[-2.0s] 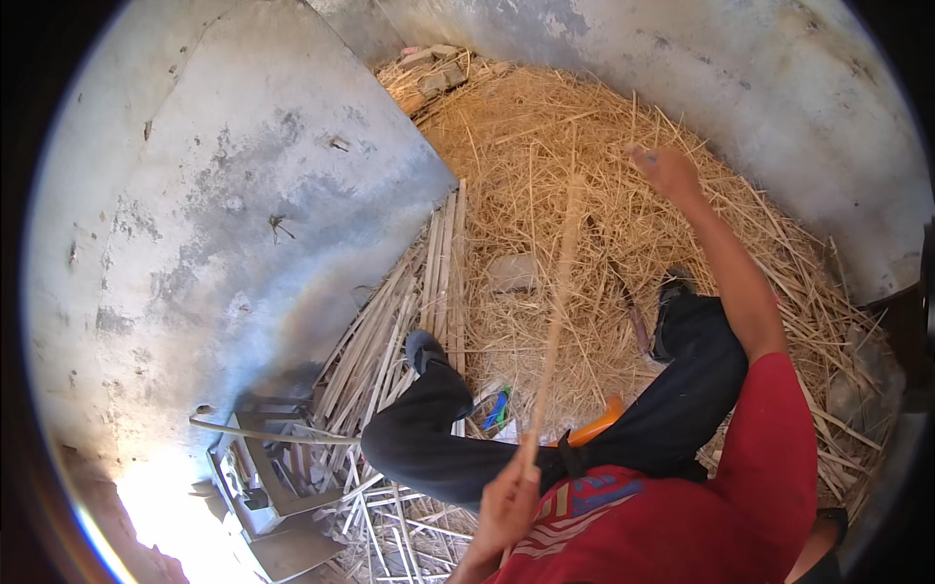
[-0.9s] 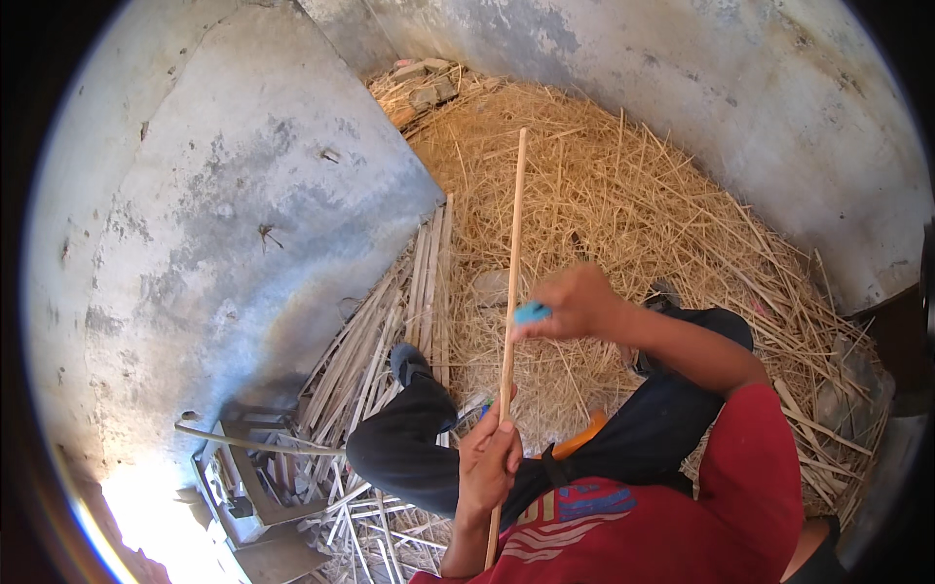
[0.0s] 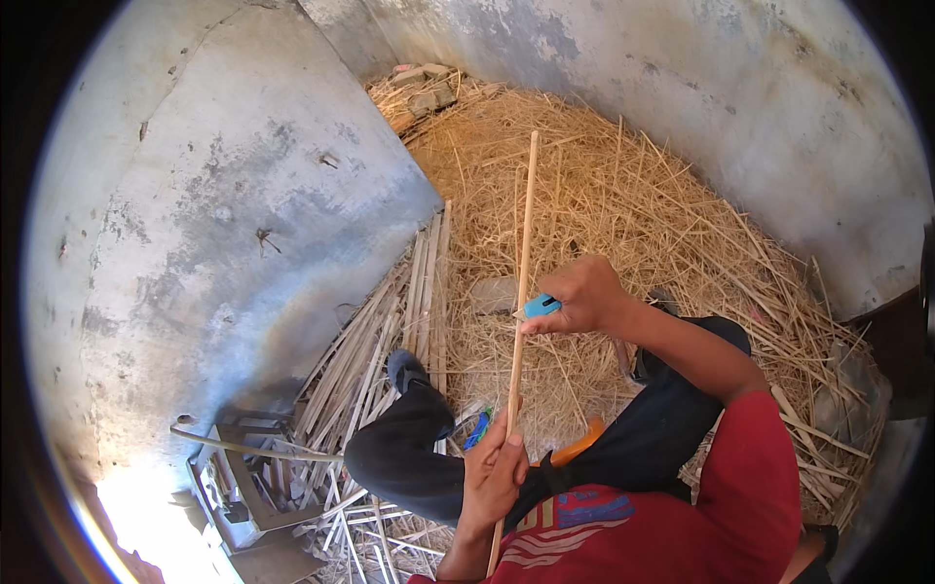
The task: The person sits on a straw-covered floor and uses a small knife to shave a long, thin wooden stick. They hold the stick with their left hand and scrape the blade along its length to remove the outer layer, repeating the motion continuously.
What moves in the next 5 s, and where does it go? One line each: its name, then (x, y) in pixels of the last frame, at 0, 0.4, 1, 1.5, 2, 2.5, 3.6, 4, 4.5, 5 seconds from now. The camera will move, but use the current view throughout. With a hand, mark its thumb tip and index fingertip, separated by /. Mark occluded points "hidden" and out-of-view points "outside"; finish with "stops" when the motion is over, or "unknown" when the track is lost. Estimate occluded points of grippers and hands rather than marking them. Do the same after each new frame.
long thin wooden stick: (517, 350) (527, 349) (562, 367) (535, 378) (532, 371) (575, 362) (504, 324) (509, 331) (509, 338) (500, 345)
small blue knife: (542, 305) (558, 244) (614, 180) (683, 167) (574, 214) hidden (526, 323) (530, 321) (531, 317) (523, 317)
left hand: (517, 433)/(516, 402) (526, 442)/(523, 409) (539, 482)/(540, 448) (510, 518)/(510, 491) (515, 490)/(515, 458) (526, 491)/(517, 460) (503, 403)/(510, 369) (516, 411)/(515, 378) (506, 410)/(519, 384) (498, 419)/(514, 393)
right hand: (523, 338)/(565, 308) (537, 269)/(580, 253) (595, 191)/(628, 191) (655, 148)/(675, 182) (566, 226)/(596, 228) (592, 195)/(617, 193) (515, 341)/(550, 309) (517, 341)/(553, 305) (517, 348)/(554, 312) (509, 343)/(545, 312)

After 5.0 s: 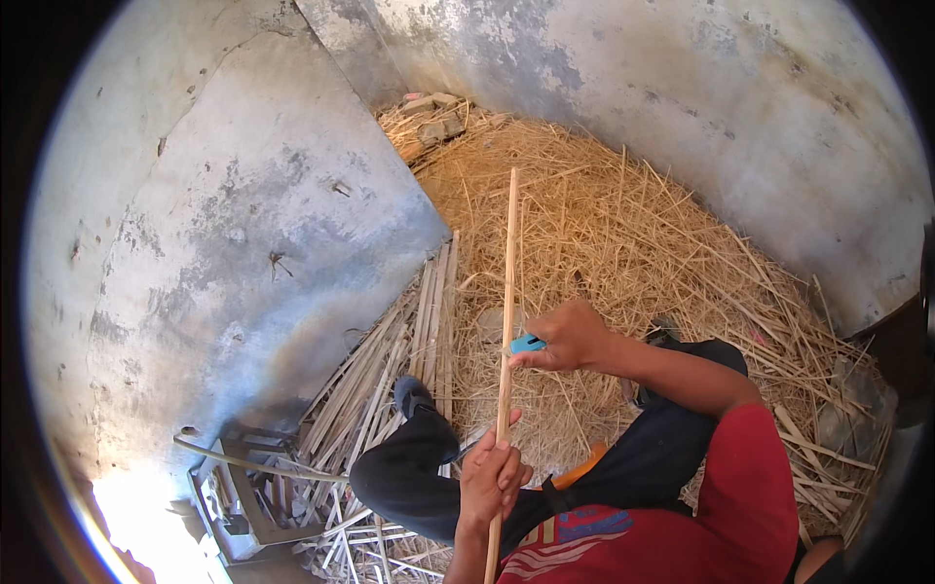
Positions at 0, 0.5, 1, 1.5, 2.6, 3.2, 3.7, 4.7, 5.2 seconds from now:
long thin wooden stick: (505, 371) (524, 375) (588, 379) (494, 378) (509, 380) (508, 379) (551, 386) (524, 357) (520, 366)
small blue knife: (527, 345) (551, 280) (642, 199) (538, 367) (529, 357) (530, 338) (586, 227) (548, 345) (546, 327)
left hand: (503, 441)/(518, 416) (518, 451)/(531, 427) (548, 505)/(564, 482) (482, 443)/(506, 431) (496, 428)/(512, 435) (499, 434)/(517, 446) (528, 468)/(543, 480) (510, 419)/(534, 426) (512, 425)/(530, 430)
right hand: (514, 369)/(549, 340) (534, 297)/(570, 292) (625, 190)/(643, 214) (529, 391)/(558, 357) (517, 377)/(545, 351) (517, 354)/(553, 335) (571, 228)/(603, 239) (534, 368)/(570, 339) (529, 356)/(570, 322)

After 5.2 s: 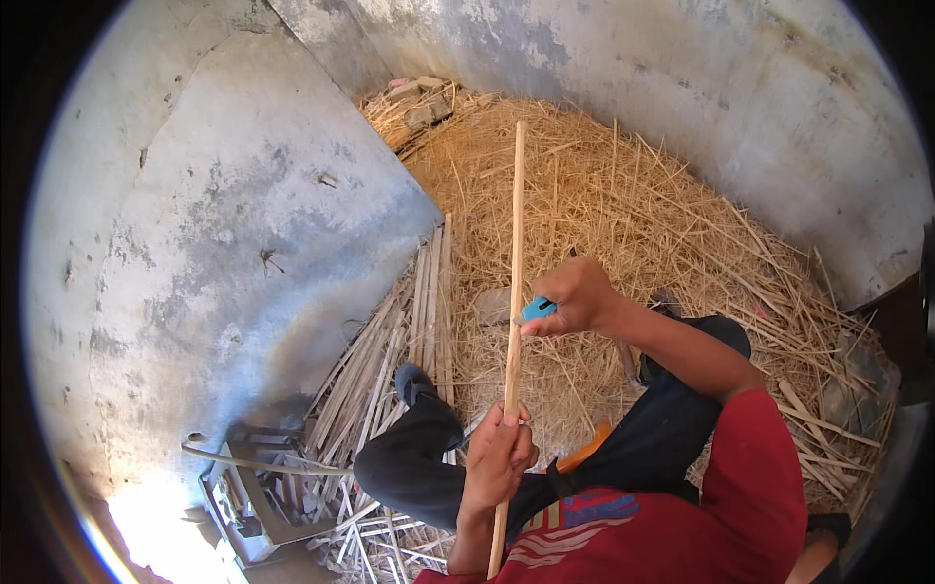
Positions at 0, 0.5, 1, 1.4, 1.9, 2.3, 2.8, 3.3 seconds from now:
long thin wooden stick: (513, 350) (520, 356) (507, 358) (587, 346) (492, 348) (517, 355) (511, 361) (552, 372)
small blue knife: (539, 308) (545, 270) (527, 332) (530, 283) (520, 349) (545, 264) (533, 309) (597, 196)
left hand: (508, 412)/(527, 416) (511, 425)/(529, 430) (504, 421)/(518, 427) (566, 455)/(570, 458) (481, 411)/(507, 419) (506, 418)/(524, 426) (510, 435)/(523, 444) (531, 478)/(541, 485)
right hand: (523, 338)/(564, 301) (532, 289)/(564, 274) (516, 353)/(541, 317) (513, 293)/(550, 285) (509, 376)/(535, 337) (524, 297)/(559, 282) (525, 313)/(546, 288) (583, 207)/(613, 204)

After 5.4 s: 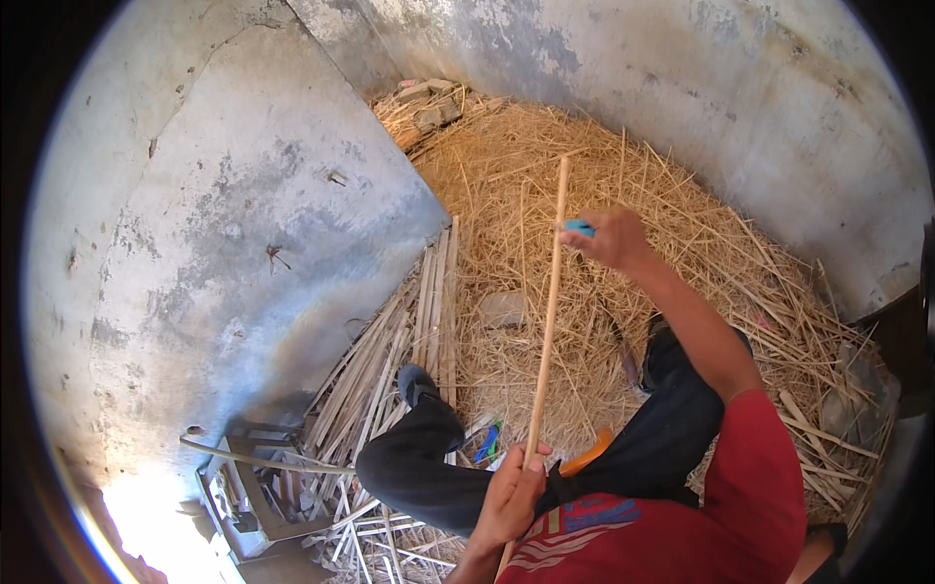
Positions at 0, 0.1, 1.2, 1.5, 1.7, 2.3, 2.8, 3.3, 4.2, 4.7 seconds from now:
long thin wooden stick: (545, 365) (546, 370) (518, 349) (513, 362) (526, 369) (508, 368) (503, 368) (540, 376) (501, 373) (506, 374)
small blue knife: (579, 228) (581, 222) (545, 331) (535, 349) (551, 265) (527, 328) (523, 328) (568, 223) (523, 328) (527, 317)
left hand: (530, 457)/(541, 448) (538, 463)/(547, 455) (502, 421)/(532, 418) (504, 428)/(528, 424) (516, 434)/(539, 432) (505, 434)/(524, 429) (504, 442)/(521, 436) (533, 462)/(547, 457) (497, 439)/(510, 413) (500, 441)/(513, 416)
right hand: (550, 272)/(582, 260) (561, 242)/(591, 240) (533, 358)/(567, 325) (522, 375)/(554, 336) (530, 302)/(566, 287) (514, 354)/(541, 321) (510, 351)/(542, 325) (552, 234)/(585, 239) (509, 354)/(534, 326) (514, 341)/(548, 321)

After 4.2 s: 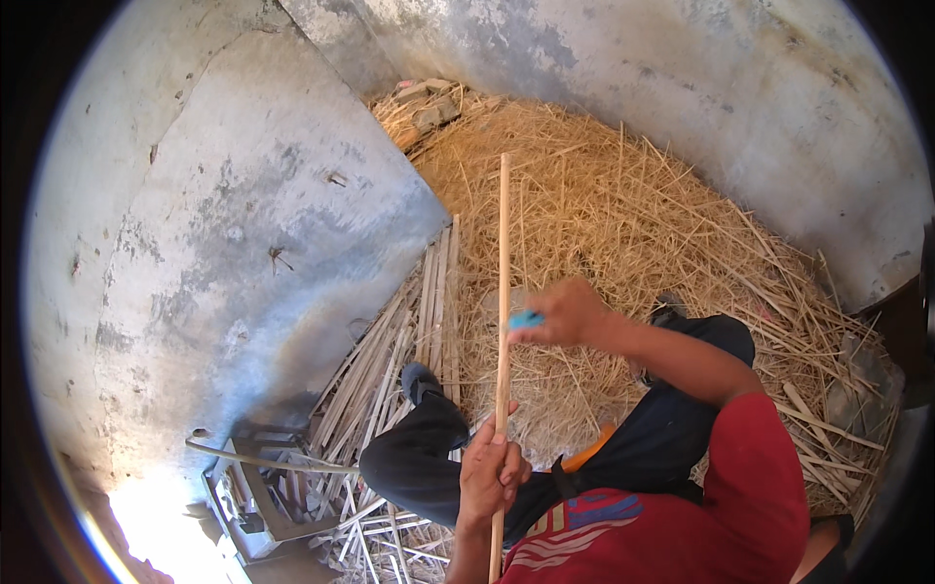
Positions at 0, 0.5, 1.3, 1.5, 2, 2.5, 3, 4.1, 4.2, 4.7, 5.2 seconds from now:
long thin wooden stick: (503, 365) (508, 366) (530, 353) (535, 356) (554, 375) (489, 356) (512, 349) (517, 361) (525, 359) (557, 379) (502, 353)
small blue knife: (524, 320) (529, 309) (558, 275) (566, 251) (594, 200) (548, 279) (530, 319) (537, 301) (549, 266) (605, 199) (583, 222)
left hand: (500, 431)/(512, 404) (503, 432)/(516, 407) (521, 449)/(532, 418) (524, 453)/(537, 422) (531, 482)/(545, 456) (493, 440)/(500, 412) (520, 435)/(509, 400) (521, 455)/(506, 422) (527, 456)/(510, 422) (540, 482)/(529, 445) (503, 436)/(497, 407)
right hand: (511, 346)/(535, 318) (515, 333)/(550, 312) (541, 303)/(578, 280) (549, 275)/(587, 256) (580, 208)/(614, 208) (533, 299)/(564, 283) (515, 343)/(557, 316) (523, 324)/(557, 301) (530, 281)/(567, 272) (587, 208)/(620, 209) (564, 234)/(591, 234)

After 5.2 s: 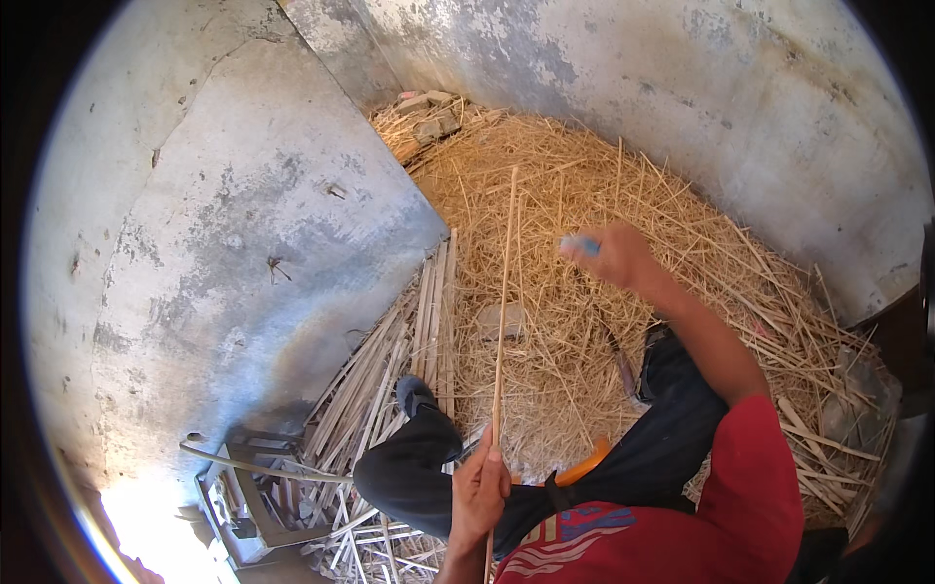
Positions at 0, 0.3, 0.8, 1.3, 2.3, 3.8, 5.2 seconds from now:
long thin wooden stick: (498, 371) (510, 356) (499, 358) (504, 372) (539, 396) (477, 386) (530, 392)
small blue knife: (581, 244) (533, 348) (521, 343) (523, 344) (592, 218) (557, 281) (555, 257)
left hand: (497, 452)/(492, 424) (513, 439)/(501, 408) (507, 436)/(491, 404) (508, 451)/(497, 419) (520, 504)/(515, 476) (471, 451)/(495, 441) (509, 466)/(516, 488)
right hand: (562, 256)/(588, 255) (519, 376)/(559, 343) (510, 372)/(545, 333) (511, 376)/(541, 336) (577, 230)/(611, 224) (537, 291)/(568, 290) (543, 276)/(566, 263)

